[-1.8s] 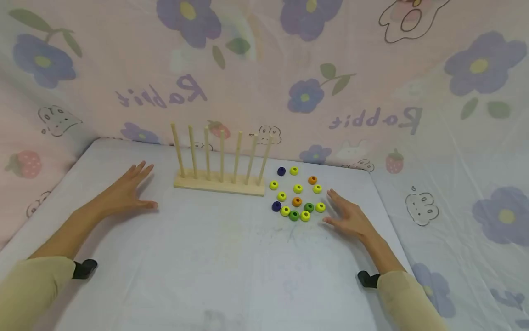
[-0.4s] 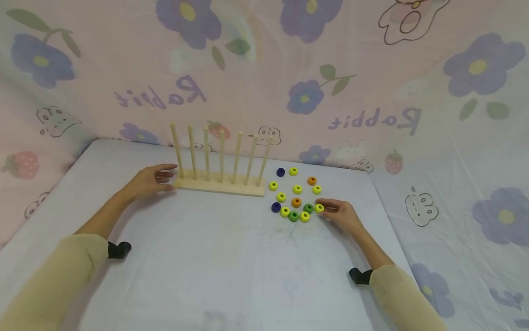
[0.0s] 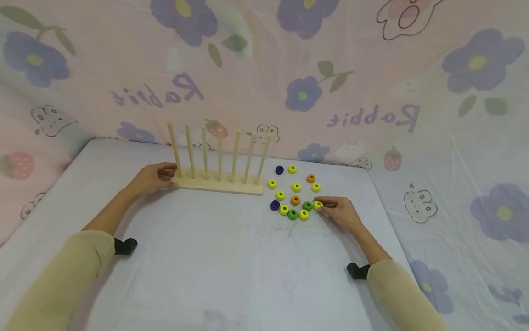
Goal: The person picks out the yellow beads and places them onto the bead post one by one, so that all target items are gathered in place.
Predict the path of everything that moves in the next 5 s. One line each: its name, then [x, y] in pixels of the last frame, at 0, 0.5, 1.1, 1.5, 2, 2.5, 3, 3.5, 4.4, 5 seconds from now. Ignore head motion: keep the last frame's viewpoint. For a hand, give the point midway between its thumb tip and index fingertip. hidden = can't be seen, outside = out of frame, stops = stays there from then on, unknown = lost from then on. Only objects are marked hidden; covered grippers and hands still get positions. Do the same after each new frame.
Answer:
yellow bead: [318, 205] [321, 195] [317, 183] [312, 169] [305, 157] [297, 139] [284, 129] [266, 121] [231, 117] [215, 111]
right hand: [320, 205] [323, 196] [319, 182] [313, 170] [307, 157] [298, 140] [285, 129] [266, 121] [230, 116] [214, 111]

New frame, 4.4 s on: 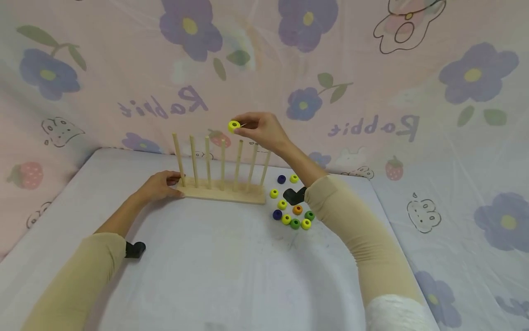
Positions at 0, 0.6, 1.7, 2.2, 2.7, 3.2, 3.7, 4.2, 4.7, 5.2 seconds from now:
yellow bead: [234, 126] [219, 121] [183, 127] [174, 127] [173, 133] [174, 138] [184, 184] stops
right hand: [234, 126] [218, 121] [183, 126] [174, 127] [174, 132] [175, 137] [179, 128] [200, 119] [231, 121] [258, 124]

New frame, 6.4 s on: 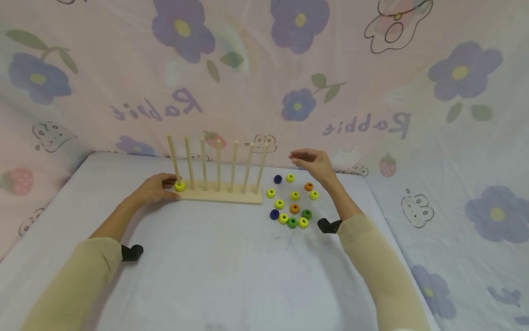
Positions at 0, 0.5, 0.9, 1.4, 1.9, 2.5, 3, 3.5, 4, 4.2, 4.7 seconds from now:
yellow bead: [314, 195] [314, 195] [314, 195] [314, 195] [314, 195] [313, 196] [313, 194] [313, 192] [309, 185] [308, 181] [304, 169]
right hand: [295, 157] [306, 169] [313, 177] [318, 187] [320, 191] [317, 196] [316, 195] [317, 192] [312, 184] [310, 180] [305, 169]

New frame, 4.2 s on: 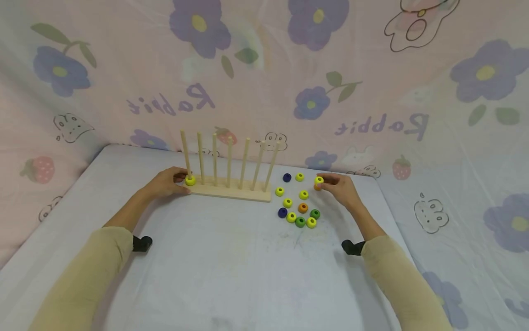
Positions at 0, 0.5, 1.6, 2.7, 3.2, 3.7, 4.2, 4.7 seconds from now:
yellow bead: [319, 180] [314, 168] [291, 141] [259, 126] [240, 122] [220, 120] [207, 119] [194, 120]
right hand: [321, 180] [316, 169] [292, 142] [260, 125] [240, 123] [220, 120] [206, 118] [194, 119]

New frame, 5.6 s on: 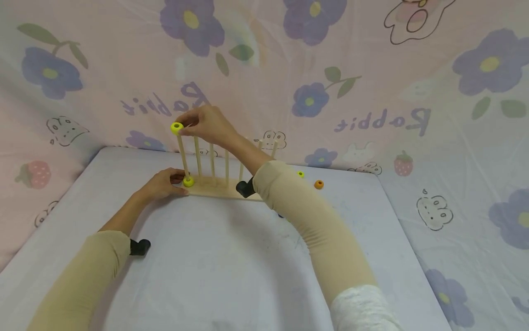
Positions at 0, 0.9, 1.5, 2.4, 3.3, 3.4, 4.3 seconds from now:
yellow bead: [177, 128] [187, 177] stops
right hand: [176, 128] [183, 127] [207, 122] [250, 126] [283, 138] [286, 141] [307, 177]

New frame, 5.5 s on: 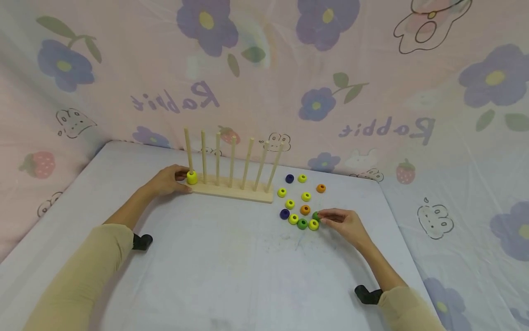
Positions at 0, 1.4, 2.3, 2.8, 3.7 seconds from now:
yellow bead: [313, 224] [314, 225] [316, 212] [311, 199] [301, 179]
right hand: [323, 219] [315, 226] [318, 213] [314, 201] [303, 180]

